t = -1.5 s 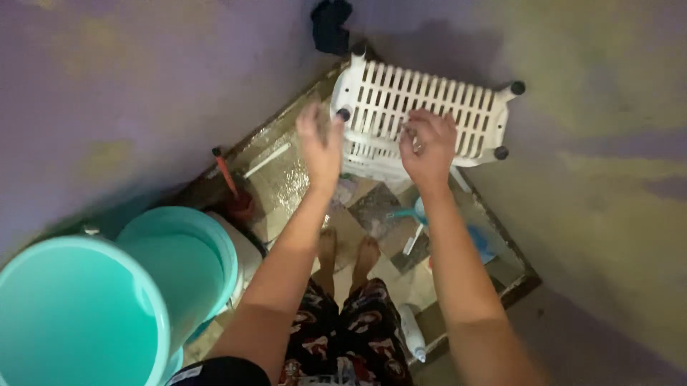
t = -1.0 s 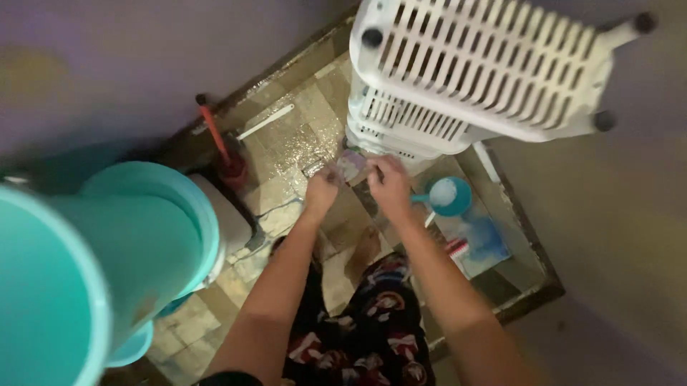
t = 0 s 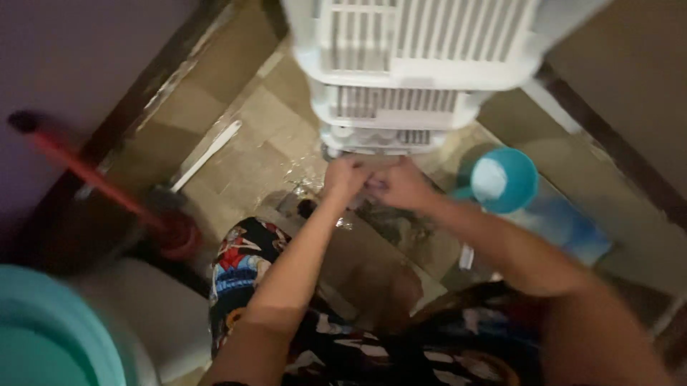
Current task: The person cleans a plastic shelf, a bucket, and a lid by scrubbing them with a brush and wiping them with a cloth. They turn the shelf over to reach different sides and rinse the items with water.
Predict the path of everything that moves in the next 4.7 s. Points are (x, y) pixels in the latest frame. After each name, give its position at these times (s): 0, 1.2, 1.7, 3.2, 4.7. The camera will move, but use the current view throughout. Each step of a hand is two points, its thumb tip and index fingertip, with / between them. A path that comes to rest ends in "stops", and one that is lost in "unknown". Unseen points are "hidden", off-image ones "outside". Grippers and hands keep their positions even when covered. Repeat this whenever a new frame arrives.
white plastic tiered shelf: (408, 70) (408, 70) outside outside (451, 35)
purple and white cloth: (372, 187) (616, 126) outside outside (324, 35)
left hand: (368, 165)/(363, 161) (637, 110)/(592, 99) outside outside (302, 16)/outside
right hand: (371, 192)/(376, 187) (655, 106)/(604, 98) outside outside (316, 25)/outside

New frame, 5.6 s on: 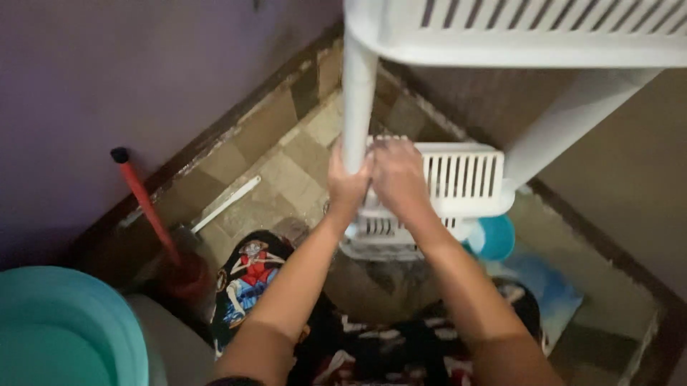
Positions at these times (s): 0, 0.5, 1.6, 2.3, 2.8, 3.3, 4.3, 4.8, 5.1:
white plastic tiered shelf: (451, 145) (422, 124) (407, 149) (404, 141) (390, 136) (377, 112) stops
purple and white cloth: (374, 150) (355, 161) (404, 129) (412, 135) (384, 118) (426, 97) (509, 56) (456, 116) (408, 98)
left hand: (368, 161)/(345, 140) (340, 137)/(311, 106) (337, 140)/(307, 106) (343, 130)/(316, 97) (334, 136)/(302, 113) (404, 162)/(382, 96) (410, 161)/(387, 98) (405, 153)/(381, 89) (397, 136)/(388, 93)
right hand: (368, 166)/(370, 161) (357, 134)/(359, 131) (403, 121)/(412, 113) (410, 135)/(408, 128) (383, 121)/(389, 125) (451, 47)/(458, 41) (524, 34)/(518, 17) (455, 123)/(467, 114) (412, 111)/(417, 96)

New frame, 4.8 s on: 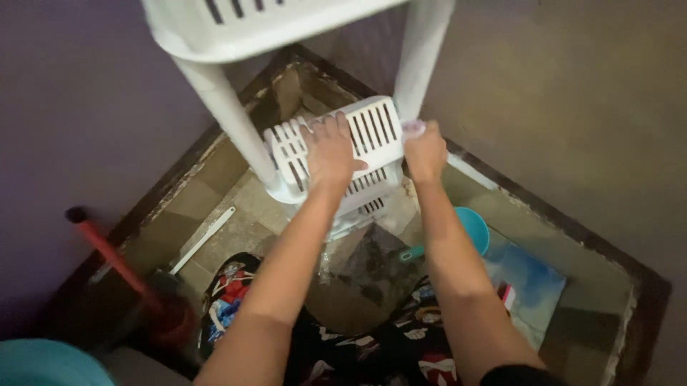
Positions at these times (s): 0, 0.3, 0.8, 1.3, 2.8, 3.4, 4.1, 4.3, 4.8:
white plastic tiered shelf: (333, 129) (334, 131) (344, 143) (351, 145) (339, 138) (366, 154) (372, 135) (372, 137) (369, 141)
purple and white cloth: (413, 130) (358, 117) (361, 114) (372, 128) (459, 240) (443, 216) (302, 182) (344, 180) (358, 185)
left hand: (366, 169)/(335, 112) (356, 154)/(341, 115) (285, 146)/(251, 117) (296, 168)/(263, 141) (287, 200)/(287, 195) (300, 199)/(312, 187) stops
right hand: (412, 137)/(423, 128) (364, 130)/(367, 115) (361, 105)/(369, 112) (345, 141)/(356, 130) (448, 244)/(452, 240) (448, 198)/(439, 196) (288, 184)/(292, 174) (290, 187)/(289, 180) (364, 150)/(367, 144)

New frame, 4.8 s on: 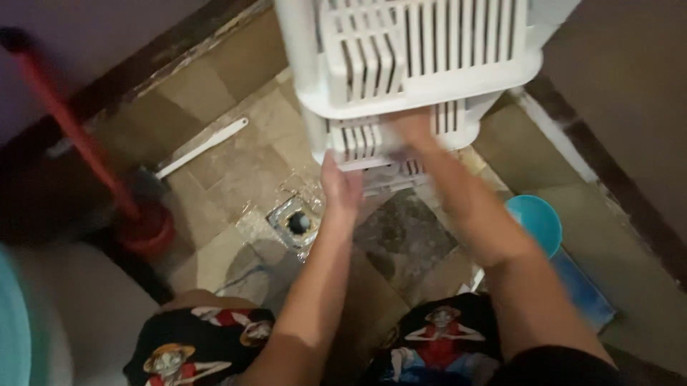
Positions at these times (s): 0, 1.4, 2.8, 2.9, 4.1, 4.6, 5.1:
white plastic tiered shelf: (413, 86) (391, 96) (394, 97) (389, 98) (416, 89) (378, 93) (387, 103)
purple and white cloth: (393, 137) (426, 140) (409, 121) (399, 133) (395, 129) (436, 136) hidden
left hand: (331, 148)/(343, 133) (326, 148)/(340, 137) (350, 153)/(373, 131) (348, 154)/(368, 132) (365, 158)/(372, 149) (368, 155)/(365, 145) (358, 149)/(344, 134)
right hand: (405, 97)/(409, 90) (424, 136)/(424, 137) (408, 123)/(412, 116) (401, 131)/(405, 125) (382, 124)/(384, 106) (442, 136)/(440, 138) (517, 96)/(498, 85)

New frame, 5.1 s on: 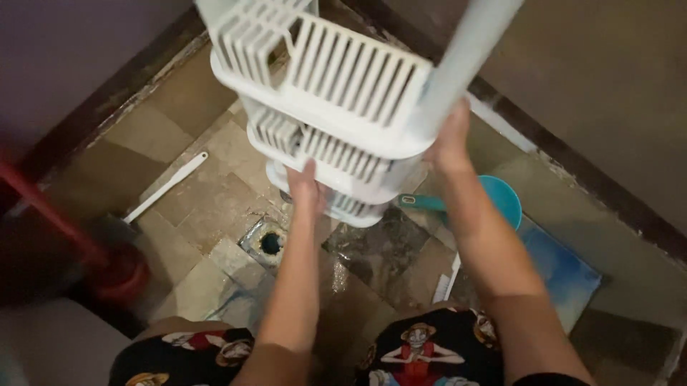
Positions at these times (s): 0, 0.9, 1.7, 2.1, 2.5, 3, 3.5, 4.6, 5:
white plastic tiered shelf: (327, 113) (312, 112) (312, 109) (310, 99) (312, 105) (342, 113) (331, 106) (355, 132) (353, 134)
purple and white cloth: hidden hidden (345, 119) (319, 113) (374, 105) (438, 94) (445, 77) (508, 205) (379, 180)
left hand: (312, 161)/(298, 149) (305, 144)/(241, 134) (283, 144)/(230, 135) (286, 155)/(242, 154) (278, 155)/(239, 154) (269, 153)/(237, 137) (255, 128)/(226, 118) (395, 216)/(393, 210) (322, 206)/(345, 197)
right hand: (446, 85)/(428, 78) (320, 136)/(316, 117) (326, 135)/(331, 135) (305, 98)/(308, 83) (326, 90)/(326, 73) (464, 36)/(442, 25) (449, 59)/(461, 55) (515, 202)/(518, 192) (392, 171)/(390, 158)

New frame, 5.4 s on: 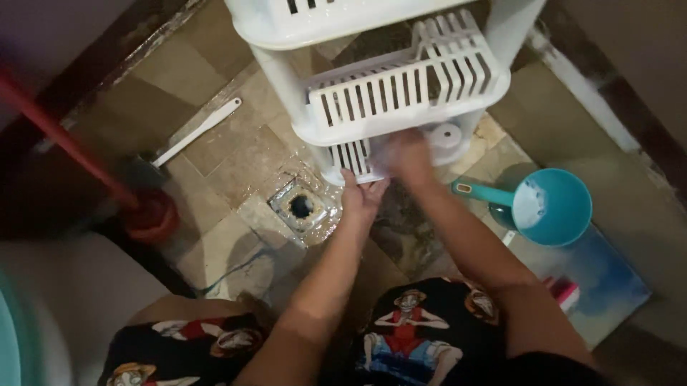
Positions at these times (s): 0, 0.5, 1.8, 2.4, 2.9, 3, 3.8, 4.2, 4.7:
white plastic tiered shelf: (392, 86) (432, 91) (425, 99) (426, 80) (420, 80) (421, 82) (421, 83) (427, 79) (413, 76)
purple and white cloth: (384, 157) (356, 158) hidden (337, 163) (332, 164) (341, 167) (334, 123) (332, 122) (316, 119)
left hand: (340, 169)/(361, 162) (348, 168)/(363, 162) (354, 176)/(363, 170) (347, 165)/(358, 164) (343, 157)/(353, 156) (343, 157)/(345, 156) (338, 132)/(330, 117) (336, 131)/(328, 122) (323, 116)/(305, 112)
right hand: (383, 155)/(390, 135) (354, 154)/(360, 145) (354, 164)/(353, 147) (339, 148)/(353, 134) (337, 155)/(346, 130) (346, 158)/(346, 135) (386, 140)/(380, 128) (391, 132)/(391, 130) (387, 126)/(385, 124)

